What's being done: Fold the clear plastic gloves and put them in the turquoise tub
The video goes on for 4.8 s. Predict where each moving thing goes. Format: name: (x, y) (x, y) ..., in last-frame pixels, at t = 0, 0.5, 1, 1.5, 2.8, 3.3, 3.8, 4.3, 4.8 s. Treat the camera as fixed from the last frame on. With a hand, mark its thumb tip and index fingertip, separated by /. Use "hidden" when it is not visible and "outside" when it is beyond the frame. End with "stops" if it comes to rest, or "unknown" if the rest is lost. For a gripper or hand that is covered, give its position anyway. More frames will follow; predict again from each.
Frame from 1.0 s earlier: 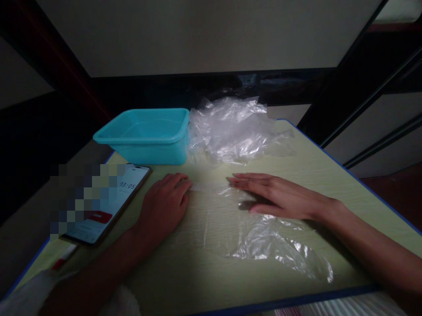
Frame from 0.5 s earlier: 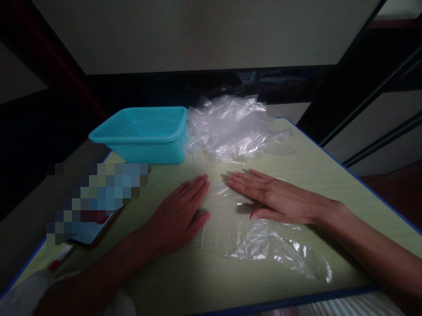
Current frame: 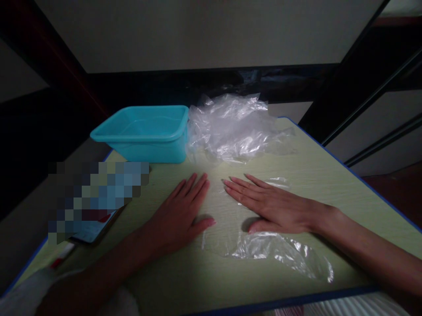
clear plastic glove: (249, 219) (249, 219) (254, 219) (253, 222) (251, 228) (252, 231) (249, 230) (247, 235) (245, 233)
left hand: (211, 218)/(208, 184) (211, 219)/(204, 183) (217, 237)/(227, 207) (224, 257)/(233, 224) (252, 299)/(261, 292) outside/(274, 304) outside/(271, 287) (212, 223)/(223, 203) (205, 198)/(209, 181)
right hand: (245, 236)/(225, 191) (249, 236)/(226, 188) (272, 191)/(248, 181) (265, 192)/(248, 188) (243, 216)/(224, 187) (238, 224)/(217, 191) (235, 215)/(218, 186) (236, 213)/(222, 196) (238, 213)/(223, 198)

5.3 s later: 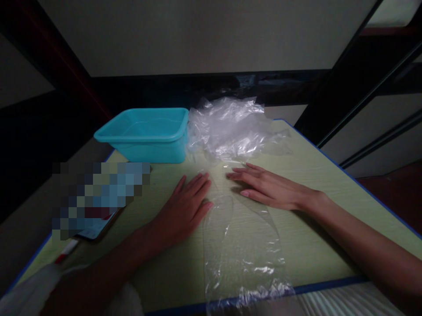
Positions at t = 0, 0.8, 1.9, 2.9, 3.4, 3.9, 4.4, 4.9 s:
left hand: (208, 201)/(213, 184) (207, 203)/(216, 193) (232, 287)/(247, 236) (236, 282)/(240, 221) (224, 238)/(226, 193) (212, 214)/(214, 186) (211, 212)/(217, 184) (233, 265)/(240, 218)
right hand: (241, 195)/(228, 181) (243, 194)/(230, 186) (265, 176)/(257, 181) (238, 207)/(225, 181) (242, 202)/(228, 175) (242, 205)/(228, 176) (249, 194)/(235, 169) (253, 193)/(244, 189)

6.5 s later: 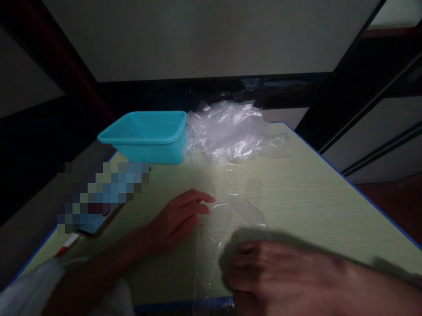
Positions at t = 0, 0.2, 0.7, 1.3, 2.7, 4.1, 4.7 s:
clear plastic glove: (229, 228) (229, 227) (229, 227) (228, 227) (230, 235) (229, 198) (231, 195)
left hand: (197, 216)/(212, 217) (202, 218)/(213, 223) (203, 221)/(212, 226) (204, 225)/(211, 232) (188, 244)/(219, 232) (204, 208)/(197, 231) (207, 202)/(207, 221)
right hand: outside/(251, 308) (251, 313)/(254, 306) (256, 311)/(261, 305) (258, 313)/(258, 301) (258, 287)/(270, 284) (273, 231)/(257, 201) (258, 224)/(250, 198)

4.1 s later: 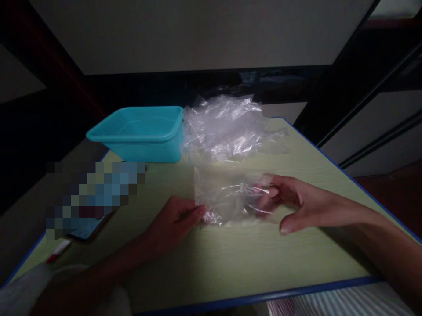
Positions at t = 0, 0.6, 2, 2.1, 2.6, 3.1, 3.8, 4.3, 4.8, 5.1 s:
left hand: (205, 208)/(198, 232) (207, 202)/(208, 221) (205, 227)/(201, 178) (206, 228)/(200, 178) (204, 214)/(195, 173) (204, 210)/(196, 173) (216, 233)/(228, 211) (228, 276)/(234, 215) (227, 280)/(241, 226) (220, 253)/(232, 219)
right hand: (279, 231)/(259, 199) (261, 222)/(252, 196) (264, 228)/(250, 200) (263, 228)/(249, 200) (260, 216)/(251, 189) (258, 205)/(251, 175) (252, 202)/(234, 187) (245, 226)/(227, 193) (248, 230)/(231, 192) (255, 232)/(232, 200)

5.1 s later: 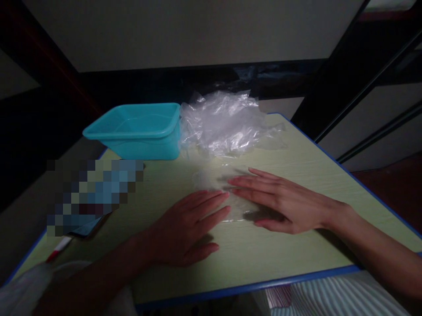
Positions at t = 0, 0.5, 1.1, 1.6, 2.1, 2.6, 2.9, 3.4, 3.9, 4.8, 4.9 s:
clear plastic glove: (230, 195) (230, 194) (228, 189) (229, 186) (234, 184) (235, 222) (228, 218) (227, 215) (226, 215) (211, 225) (211, 225)
left hand: (218, 246)/(230, 212) (211, 227)/(222, 204) (212, 222)/(220, 206) (212, 211)/(220, 207) (201, 199)/(213, 200) (197, 196)/(198, 207) (200, 188)/(195, 196) (203, 189)/(195, 198) (202, 196)/(193, 196) (198, 178)/(188, 161) (195, 175)/(184, 159)
right hand: (253, 224)/(229, 195) (264, 217)/(240, 210) (257, 206)/(250, 210) (261, 193)/(254, 197) (268, 180)/(268, 187) (280, 177)/(284, 185) (251, 182)/(260, 184) (247, 180)/(251, 178) (251, 188)/(253, 188) (269, 241)/(253, 240) (259, 221)/(252, 223)

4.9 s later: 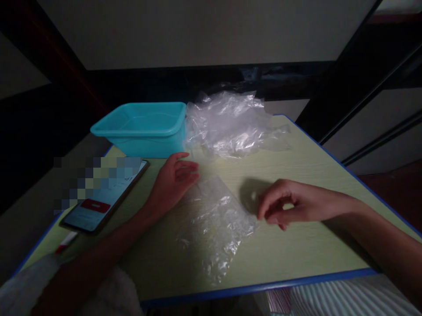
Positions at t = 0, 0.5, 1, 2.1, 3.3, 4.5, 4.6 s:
clear plastic glove: (216, 225) (215, 225) (215, 225) (215, 213) stops
left hand: (201, 174)/(190, 158) (193, 171)/(183, 160) (225, 233)/(238, 218) (259, 288)/(260, 234) (256, 291)/(262, 236) stops
right hand: (264, 222)/(257, 224) (246, 220)/(222, 191) (248, 222)/(225, 191) (269, 209)/(266, 225) (261, 214)/(242, 213) (238, 196)/(225, 187) (235, 198)/(223, 186)

